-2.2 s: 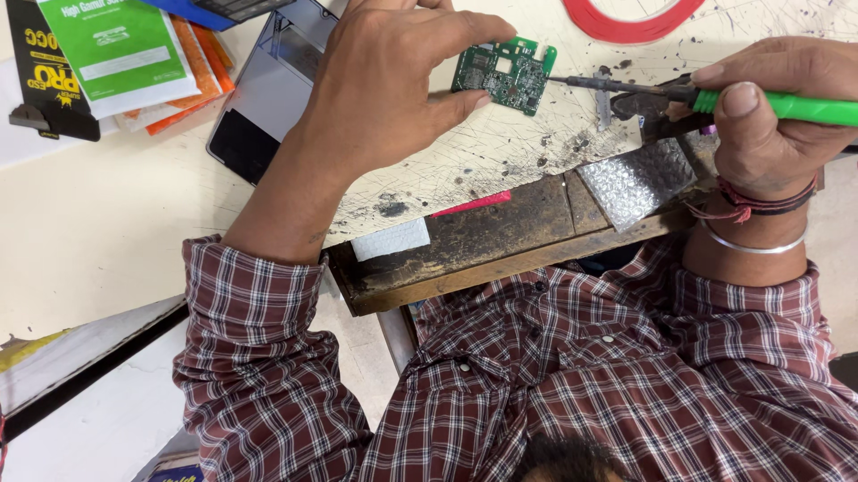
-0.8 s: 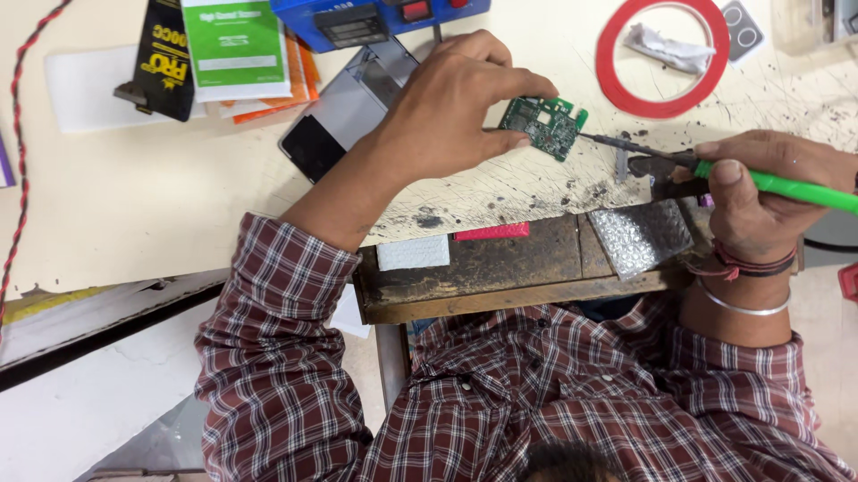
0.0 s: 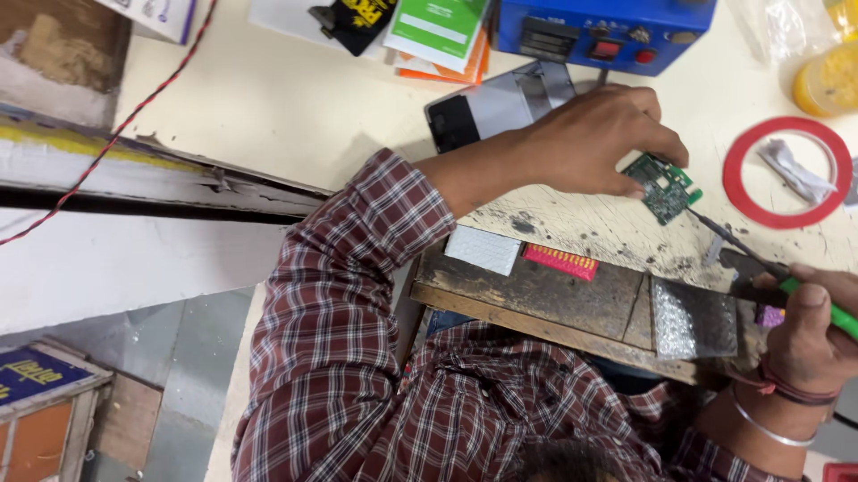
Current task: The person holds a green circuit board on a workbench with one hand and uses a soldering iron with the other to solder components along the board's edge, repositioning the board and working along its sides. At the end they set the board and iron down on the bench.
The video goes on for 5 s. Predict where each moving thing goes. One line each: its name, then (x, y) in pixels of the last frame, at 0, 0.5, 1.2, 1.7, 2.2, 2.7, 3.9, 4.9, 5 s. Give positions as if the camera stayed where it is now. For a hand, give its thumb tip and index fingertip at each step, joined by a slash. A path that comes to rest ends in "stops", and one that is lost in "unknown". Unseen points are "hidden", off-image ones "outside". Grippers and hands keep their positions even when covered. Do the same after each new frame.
green circuit board: (662, 186) (663, 183) (636, 190) stops
green-handled soldering iron: (798, 289) (785, 287) (765, 314) (761, 315) (753, 319) (753, 326) stops
left hand: (638, 202)/(681, 165) (637, 197)/(679, 163) (610, 204)/(655, 166) (608, 203)/(651, 166) (595, 200)/(634, 167) (596, 201)/(630, 167) (597, 201)/(631, 181) (598, 197)/(610, 183) (599, 197)/(614, 181)
right hand: (810, 302)/(794, 290) (794, 300)/(784, 282) (756, 288)/(759, 281) (751, 292)/(756, 279) (747, 298)/(747, 289) (743, 305)/(744, 291) (748, 315)/(747, 293) stops

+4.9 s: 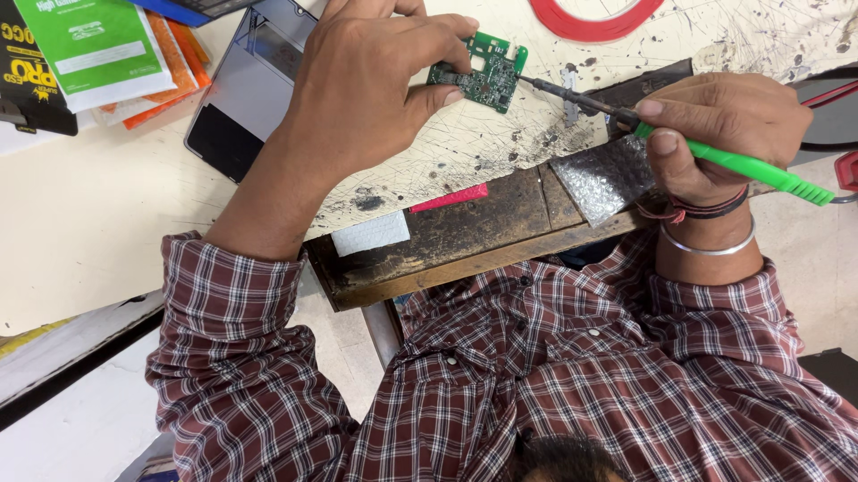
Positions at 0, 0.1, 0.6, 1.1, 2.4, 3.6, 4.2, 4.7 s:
left hand: (453, 94)/(452, 73) (453, 93)/(455, 69) (455, 94)/(465, 51) (456, 101)/(464, 49) stops
right hand: (652, 129)/(652, 101) (654, 132)/(652, 102) (671, 133)/(660, 106) (658, 139)/(657, 106) (638, 126)/(645, 99) (661, 123)/(654, 103) (657, 128)/(654, 105) (657, 130)/(655, 103)

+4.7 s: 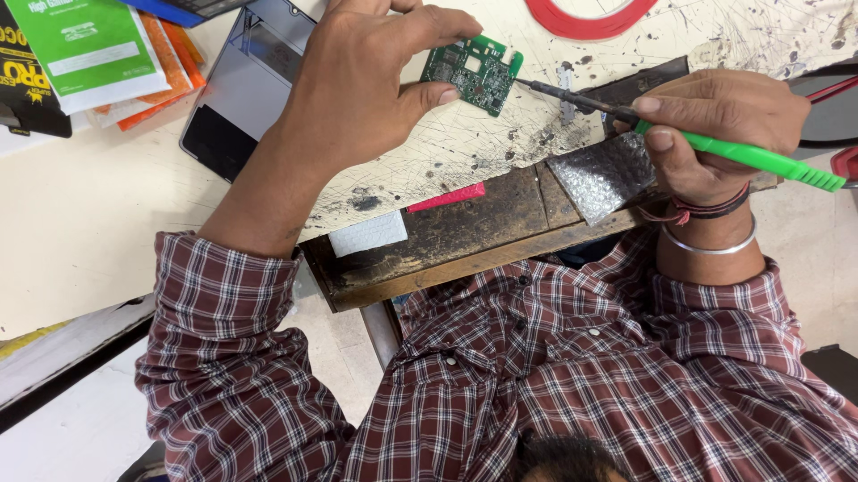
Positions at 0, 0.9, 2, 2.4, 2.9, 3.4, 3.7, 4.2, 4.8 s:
green-handled soldering iron: (674, 135) (692, 136) (693, 138) (691, 136) stops
left hand: (454, 97)/(462, 43) (467, 100)/(488, 32) (475, 124)/(489, 21) (472, 124)/(486, 26) (473, 121)/(482, 29) stops
right hand: (653, 128)/(650, 101) (685, 128)/(676, 103) (679, 134)/(670, 106) (677, 131)/(671, 103) (677, 124)/(670, 101) (674, 124)/(666, 103) stops

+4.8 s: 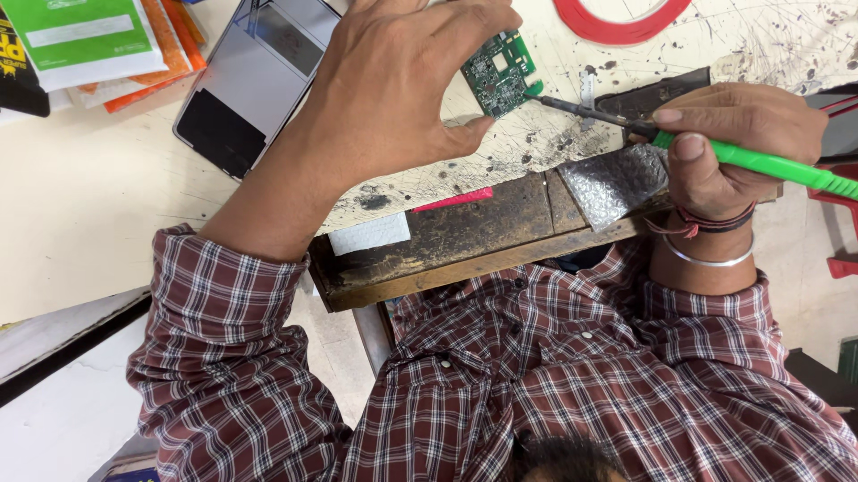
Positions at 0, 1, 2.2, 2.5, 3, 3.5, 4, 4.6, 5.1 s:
green circuit board: (499, 71) (501, 71) (502, 71) (500, 73) (501, 69) (492, 64) (482, 71) (478, 57) (471, 63)
green-handled soldering iron: (692, 147) (694, 146) (700, 149) (705, 139) (711, 140) (705, 133) (677, 151) (654, 161) (644, 160)
left hand: (474, 117)/(496, 27) (475, 120)/(498, 29) (478, 119)/(500, 22) (481, 120)/(506, 7) (494, 115)/(513, 13) (498, 112)/outside (480, 114)/(497, 13) (478, 101)/(486, 16) (478, 108)/(484, 13)
right hand: (680, 135)/(670, 114) (679, 135)/(673, 113) (695, 136)/(685, 114) (714, 130)/(706, 109) (725, 133)/(713, 103) (683, 138)/(697, 101) (643, 135)/(669, 111) (637, 149)/(647, 126) (625, 143)/(637, 126)

